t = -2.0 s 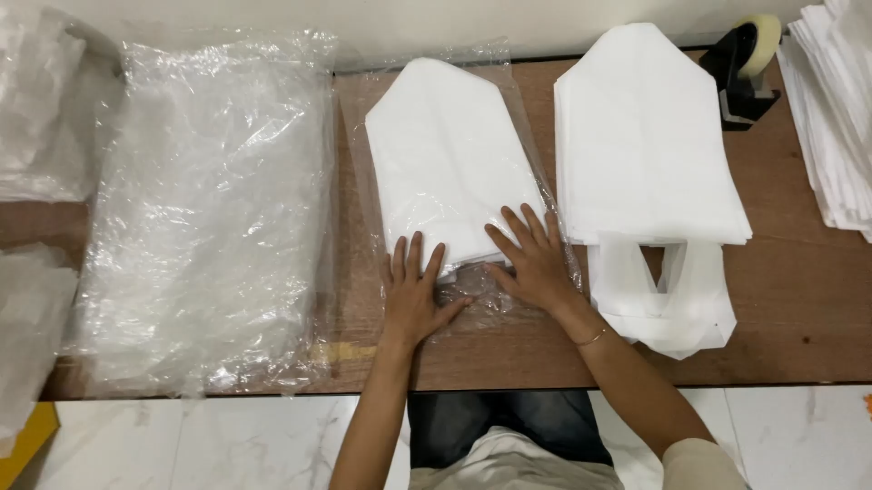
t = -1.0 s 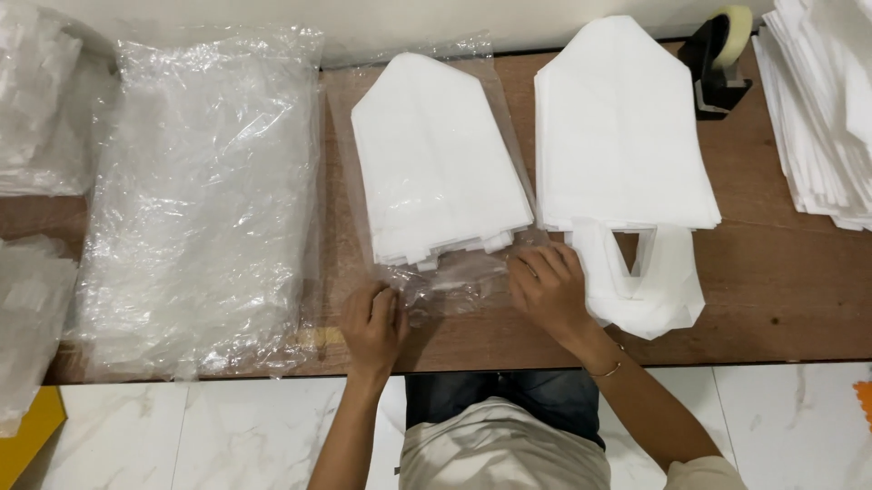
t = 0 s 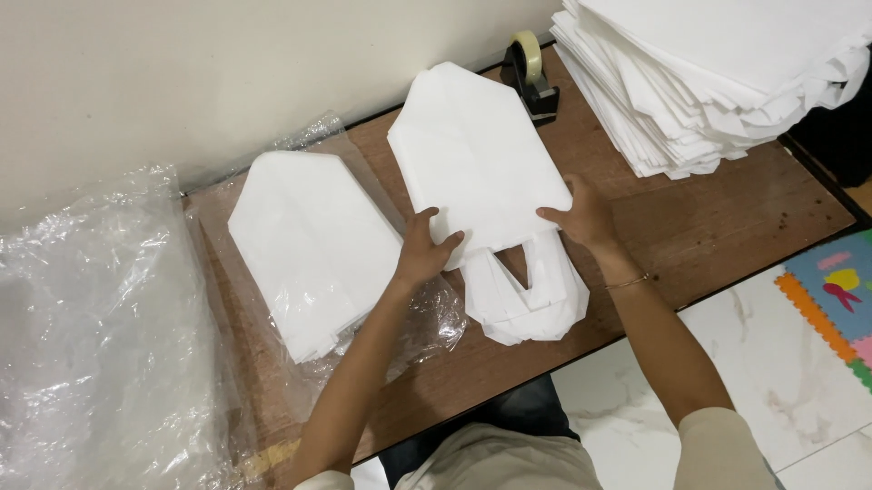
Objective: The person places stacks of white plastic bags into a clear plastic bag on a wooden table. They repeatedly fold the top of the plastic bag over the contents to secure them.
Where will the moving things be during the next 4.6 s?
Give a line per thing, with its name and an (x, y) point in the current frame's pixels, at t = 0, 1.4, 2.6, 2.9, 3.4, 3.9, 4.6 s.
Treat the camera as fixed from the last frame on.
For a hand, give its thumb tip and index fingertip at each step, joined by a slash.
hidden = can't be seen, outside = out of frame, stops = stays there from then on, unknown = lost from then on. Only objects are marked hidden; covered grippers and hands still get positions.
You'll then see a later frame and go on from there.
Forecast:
bunch of white bags: (477, 163) (484, 188) (573, 290) (543, 389) (493, 436) (473, 459) (364, 331)
left hand: (460, 230)/(433, 209) (431, 248)/(423, 227) (379, 386)/(366, 339) (354, 312)/(352, 309) (392, 305)/(370, 330) (395, 292)/(405, 301) (364, 359)/(367, 359)
right hand: (537, 209)/(562, 178) (587, 192)/(588, 169) (618, 356)/(612, 354) (643, 458)/(629, 415) outside/(556, 459) outside/(544, 479) (385, 386)/(379, 370)

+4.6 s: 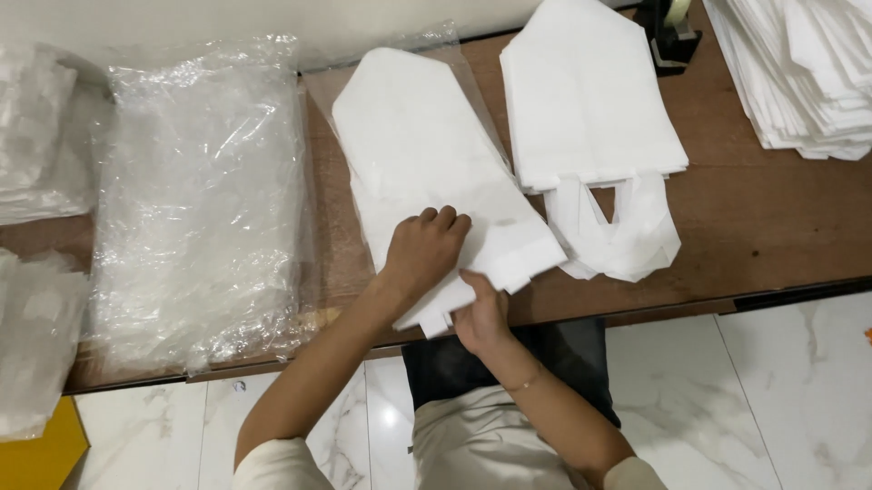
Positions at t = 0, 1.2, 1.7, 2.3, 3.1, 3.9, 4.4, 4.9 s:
clear plastic packing bag: (416, 157) (416, 137) stops
bunch of white bags: (454, 211) (409, 122) (416, 128) stops
bunch of white bags: (589, 98) (589, 98) (589, 98) (594, 95) (618, 88) (636, 145) (663, 209) (604, 265)
left hand: (451, 232)/(453, 234) (423, 247)/(423, 247) (454, 261)/(452, 227) (586, 141)/(559, 119) (592, 127)/(590, 75) (633, 186)/(639, 180) (471, 255)/(478, 212) (444, 192)/(467, 186)
right hand: (464, 263)/(458, 252) (438, 252)/(434, 200) (474, 291)/(462, 272) (657, 129)/(696, 115) (739, 25)/(758, 31) (663, 149)/(648, 165) (696, 276)/(692, 261) unknown

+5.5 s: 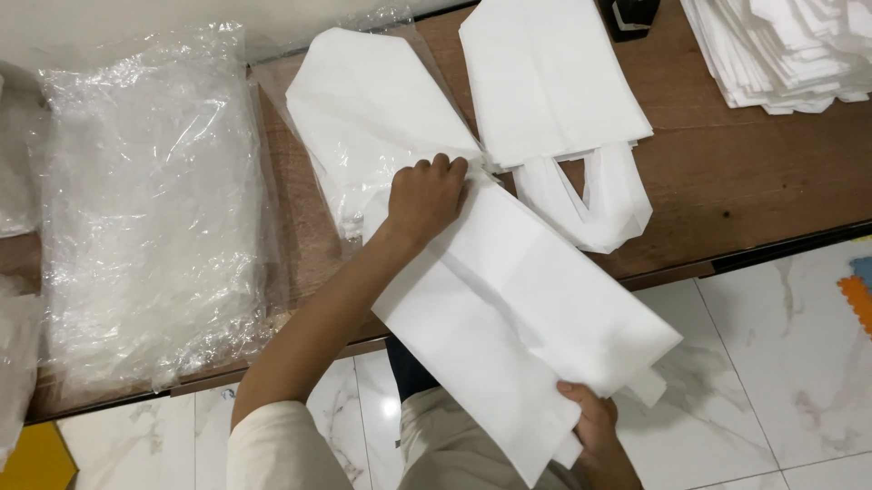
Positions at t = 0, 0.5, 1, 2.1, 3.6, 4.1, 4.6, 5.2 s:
clear plastic packing bag: (375, 129) (378, 133) (364, 131) (354, 114) (375, 105) stops
bunch of white bags: (515, 313) (461, 264) (383, 144) (345, 98) (365, 114) stops
bunch of white bags: (552, 79) (552, 79) (552, 79) (552, 79) (569, 45) (584, 38) (596, 34) (607, 107)
left hand: (448, 183)/(446, 184) (400, 215)/(411, 221) (398, 217)/(396, 219) (386, 225)/(390, 226) (552, 67)/(506, 64) (534, 45)/(513, 2) (533, 26)/(545, 16) (595, 151)/(598, 148)
right hand: (562, 386)/(563, 372) (488, 326)/(483, 312) (393, 193)/(384, 208) (371, 215)/(344, 182) (660, 33)/(671, 36) (679, 1)/outside (669, 3)/outside (624, 133)/(623, 131)

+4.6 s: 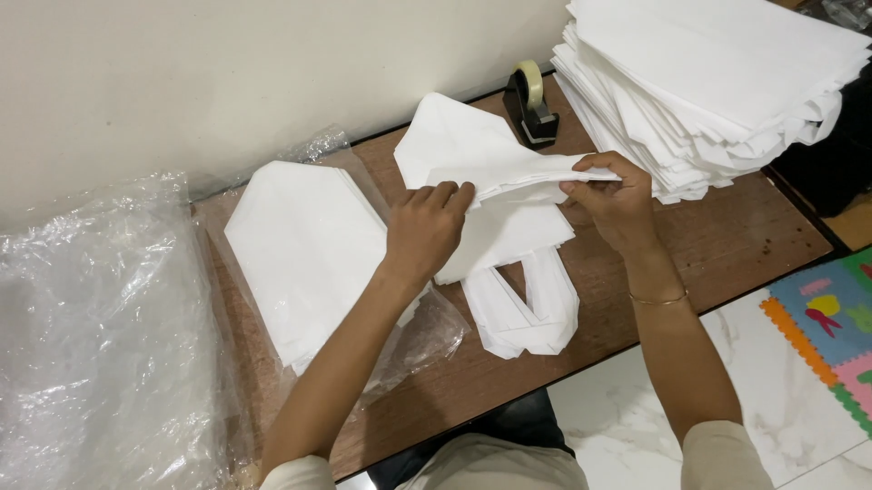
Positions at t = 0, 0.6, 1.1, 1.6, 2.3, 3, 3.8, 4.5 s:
bunch of white bags: (511, 177) (532, 231) (569, 322) (533, 432) (441, 406) (329, 278) (301, 267) (311, 262)
left hand: (454, 201)/(464, 195) (526, 294)/(528, 292) (394, 377)/(382, 357) (393, 318)/(376, 339) (399, 340)/(398, 351) (348, 385)/(352, 378) (344, 399)/(350, 393) (421, 356)/(424, 323)
right hand: (560, 184)/(578, 162) (548, 265)/(548, 255) (633, 380)/(629, 365) outside (485, 479)/(476, 454) (348, 334)/(338, 347) (332, 370)/(340, 377) (456, 333)/(444, 315)

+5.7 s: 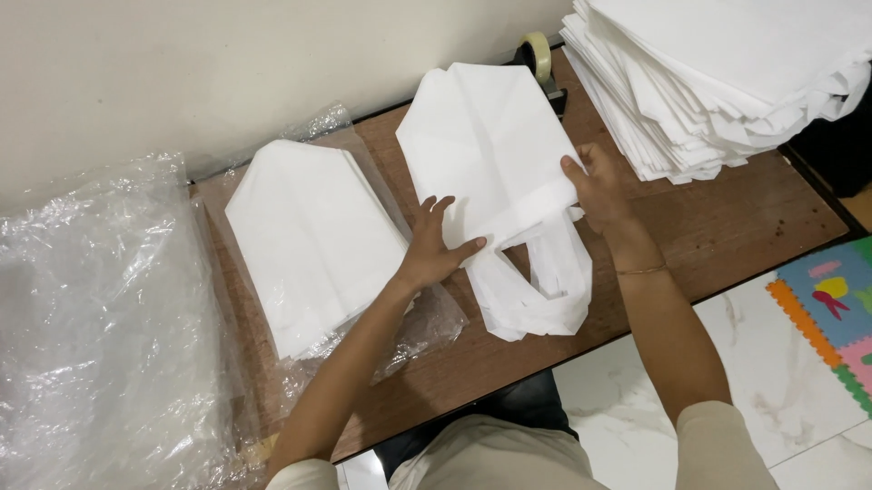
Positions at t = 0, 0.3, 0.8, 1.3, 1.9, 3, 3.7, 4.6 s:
clear plastic packing bag: (323, 252) (323, 252) (323, 252) (323, 252) (310, 255) (321, 264) (312, 260) (304, 255)
bunch of white bags: (490, 157) (504, 171) (528, 178) (532, 216) (582, 364) (426, 411) (349, 308) (303, 249)
left hand: (486, 244)/(453, 200) (468, 227)/(481, 192) (503, 219)/(504, 220) (456, 344)/(474, 304) (363, 306)/(353, 318) (377, 329)/(380, 330) (337, 351)/(340, 349) (328, 364)/(330, 357)
right hand: (568, 157)/(569, 157) (581, 135)/(584, 122) (574, 194)/(528, 191) (561, 264)/(553, 257) (667, 465)/(672, 465) outside/(448, 465) (363, 365)/(362, 352) (344, 314)/(348, 311)

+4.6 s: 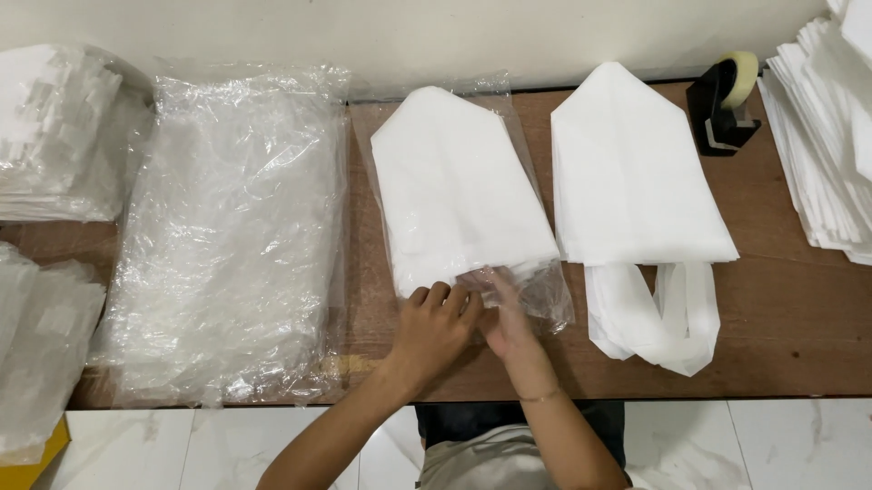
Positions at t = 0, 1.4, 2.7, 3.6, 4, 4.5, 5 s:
bunch of white bags: (635, 173) (635, 173) (681, 180) (696, 190) (680, 232) (691, 330) (602, 424)
left hand: (469, 306)/(470, 300) (613, 313)/(609, 265) (684, 212)/(674, 152) (710, 215)/(723, 212) (666, 304)/(700, 297) (492, 297)/(501, 295) (537, 244)/(510, 247)
right hand: (481, 266)/(480, 265) (611, 297)/(609, 269) (848, 175)/(852, 156) (819, 245)/(744, 216) (706, 279)/(707, 282) (738, 421)/(733, 421) outside

